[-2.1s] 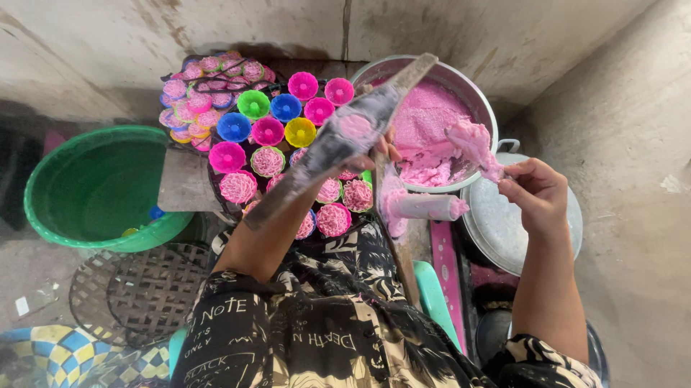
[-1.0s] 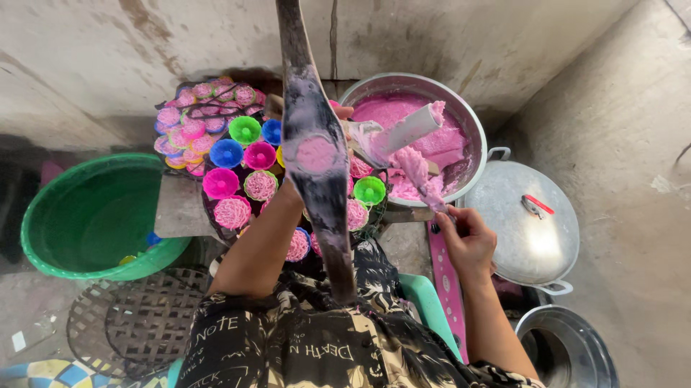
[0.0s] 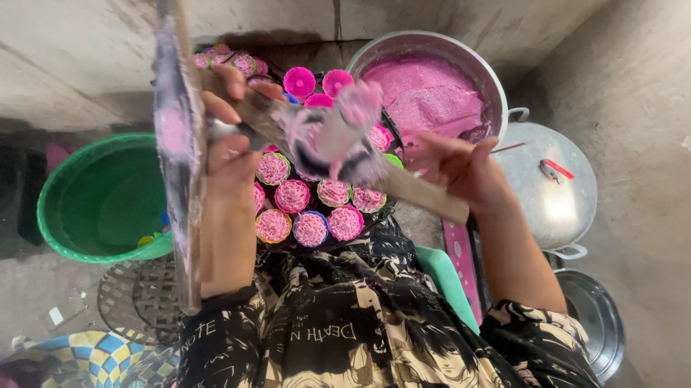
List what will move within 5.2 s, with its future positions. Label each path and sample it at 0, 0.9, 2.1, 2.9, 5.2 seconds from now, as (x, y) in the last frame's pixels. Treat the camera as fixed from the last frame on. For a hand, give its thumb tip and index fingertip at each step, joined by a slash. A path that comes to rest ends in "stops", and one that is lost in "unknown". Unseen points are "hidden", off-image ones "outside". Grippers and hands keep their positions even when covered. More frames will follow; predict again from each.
wooden-handled dough press with metal barrel: (178, 131) (383, 145) (454, 161) (427, 140) (402, 88)
wooden-handled white plunger: (329, 149) (446, 105) (535, 120) (466, 123) (431, 67)
left hand: (249, 139)/(233, 117) (383, 162)/(378, 143) (429, 20)/outside (361, 12)/(388, 18) unknown
right hand: (491, 140)/(420, 140) (430, 197)/(469, 127) (593, 184)/(492, 199) (504, 169)/(476, 170) (465, 83)/(462, 107)

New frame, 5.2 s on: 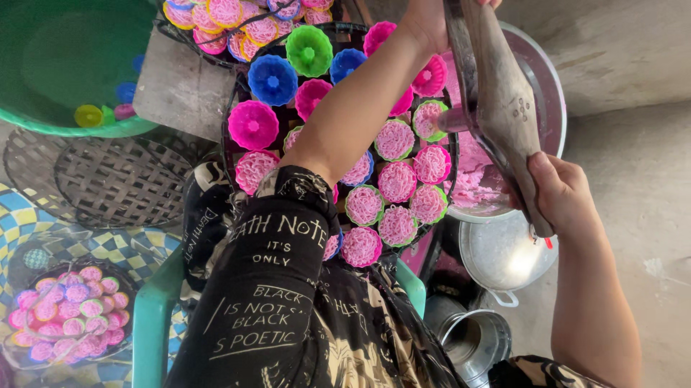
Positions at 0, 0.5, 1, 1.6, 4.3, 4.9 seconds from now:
wooden-handled dough press with metal barrel: (469, 116) (459, 112) (512, 111) (474, 274) (187, 104) (446, 43)
wooden-handled white plunger: (507, 108) (493, 106) (553, 109) (556, 375) (261, 52) (529, 128)
wooden dough spatula: hidden hidden hidden hidden (498, 184) (465, 191)
right hand: (535, 156)/(513, 171) (522, 153)/(505, 164) (562, 179)/(510, 185) (506, 343)/(579, 360) (481, 184)/(481, 185) (426, 189)/(430, 184)

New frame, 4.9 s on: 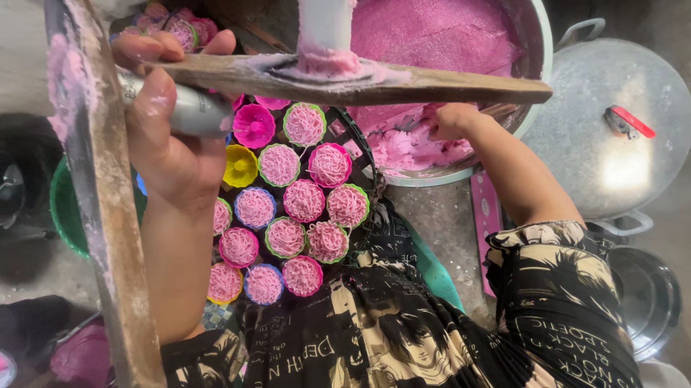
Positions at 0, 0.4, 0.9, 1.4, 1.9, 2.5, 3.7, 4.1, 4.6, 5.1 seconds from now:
wooden-handled dough press with metal barrel: (92, 102) (104, 115) (71, 187) (390, 84) (432, 79) (450, 60) (432, 39) (465, 88) (409, 15) (420, 42)
wooden-handled white plunger: (326, 70) (340, 88) (348, 156) (435, 167) (455, 143) (434, 153) (444, 131) (432, 159) (429, 122) (434, 138)
wooden dough spatula: (480, 116) (448, 120) (505, 105) (689, 13) (690, 73) outside outside (639, 122) outside (542, 142)
left hand: (161, 82)/(152, 63) (187, 103)/(170, 78) (172, 177)/(159, 148) (393, 112)/(394, 85) (423, 93)/(419, 70) (430, 82)/(425, 63) (418, 54)/(415, 36) (452, 105)/(441, 73) (407, 48)/(403, 24) (416, 68)/(411, 49)
right hand: (434, 140)/(438, 131) (416, 140)/(419, 128) (455, 113)/(456, 106) outside (668, 92)/(672, 29) outside (660, 120)/outside (548, 129)/(603, 116) outside (544, 139)/(553, 133)

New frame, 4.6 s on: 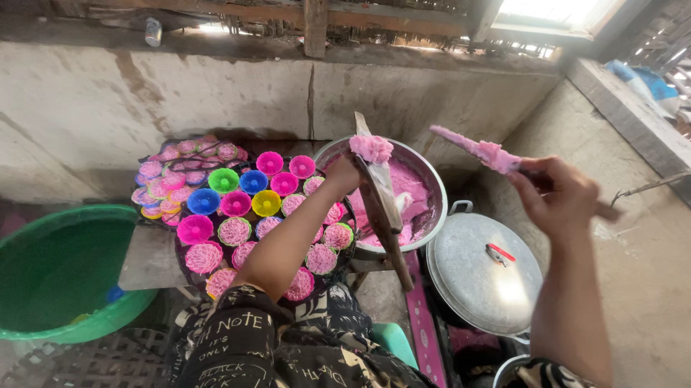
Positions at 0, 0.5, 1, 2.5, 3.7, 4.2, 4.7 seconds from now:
wooden-handled dough press with metal barrel: (375, 162) (381, 172) (378, 176) (159, 254) hidden (27, 359) (42, 369)
wooden-handled white plunger: (383, 221) (388, 227) (376, 234) (286, 284) (138, 349) outside outside
wooden dough spatula: (518, 169) (445, 205) (430, 220) (375, 238) stops
round black tray of colorful molds: (266, 226) (266, 226) (266, 226) (266, 226) (266, 226) (280, 237) (274, 245)
left hand: (373, 176)/(371, 167) (379, 183)/(375, 177) (377, 186)/(375, 179) (215, 261)/(191, 204) (168, 331)/(152, 300) (84, 346)/(82, 317) (74, 354)/(75, 321)
right hand: (496, 170)/(505, 166) (445, 207)/(449, 206) (427, 218)/(434, 213) (311, 278)/(283, 280) (274, 308)/(286, 229) (339, 304)/(350, 280) (350, 262)/(346, 239)

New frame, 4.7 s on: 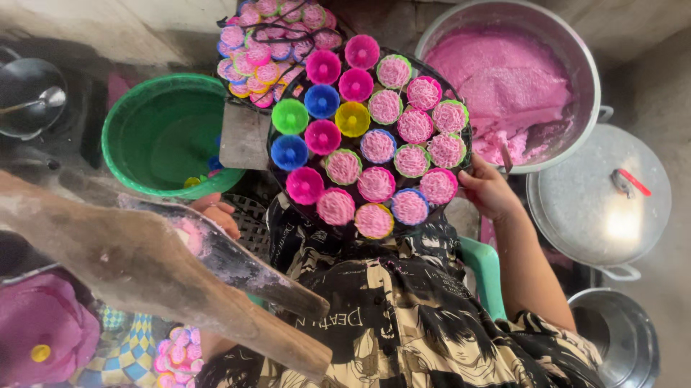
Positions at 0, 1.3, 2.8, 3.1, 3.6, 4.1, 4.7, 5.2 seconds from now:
wooden-handled dough press with metal barrel: (194, 239) (362, 178) (406, 111) (392, 104) (400, 100) (395, 150) stops
wooden-handled white plunger: (130, 259) (438, 133) (443, 82) (422, 84) (446, 66) (429, 126) (419, 128) (411, 128)
round black tray of colorful molds: (369, 140) (386, 135) stops
left hand: (216, 232)/(208, 200) (286, 116)/outside outside outside outside (266, 35)/outside (274, 33)/(319, 12) (273, 38)/(314, 22)
right hand: (457, 172)/(455, 145) (520, 203)/(428, 199) (501, 131)/(475, 137) (481, 133)/(461, 129) (519, 122)/(461, 129) (492, 149)/(474, 179) (480, 154)/(480, 173) (472, 161)/(473, 175)

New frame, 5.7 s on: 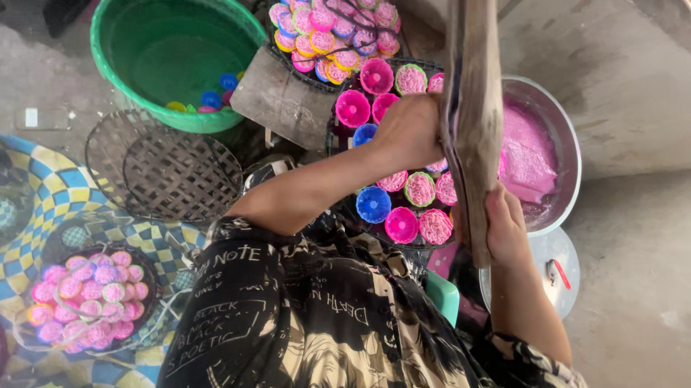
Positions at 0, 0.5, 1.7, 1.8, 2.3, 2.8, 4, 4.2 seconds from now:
wooden-handled dough press with metal barrel: (448, 135) (476, 204) (186, 87) (185, 75) (283, 100) (304, 109) (317, 170) (337, 167)
wooden-handled white plunger: (475, 124) (538, 224) (315, 59) (314, 54) (356, 92) (377, 111) (344, 212) (297, 231)
wooden dough spatula: hidden hidden (474, 223) (469, 225) (517, 217) (502, 220) (496, 150) (509, 175)
left hand: (448, 147)/(454, 109) (452, 206)/(452, 192) (210, 68)/(203, 55) (213, 62)/(200, 41) (283, 89)/(291, 59) (312, 111)/(303, 67) (325, 177)/(319, 141) (332, 170)/(322, 140)
right hand: (507, 184)/(476, 196) (496, 227)/(526, 204) (485, 218)/(486, 218) (486, 228)/(487, 225) (518, 224)/(516, 223) (493, 220)/(490, 216) (524, 164)/(523, 133) (488, 180)/(467, 156)

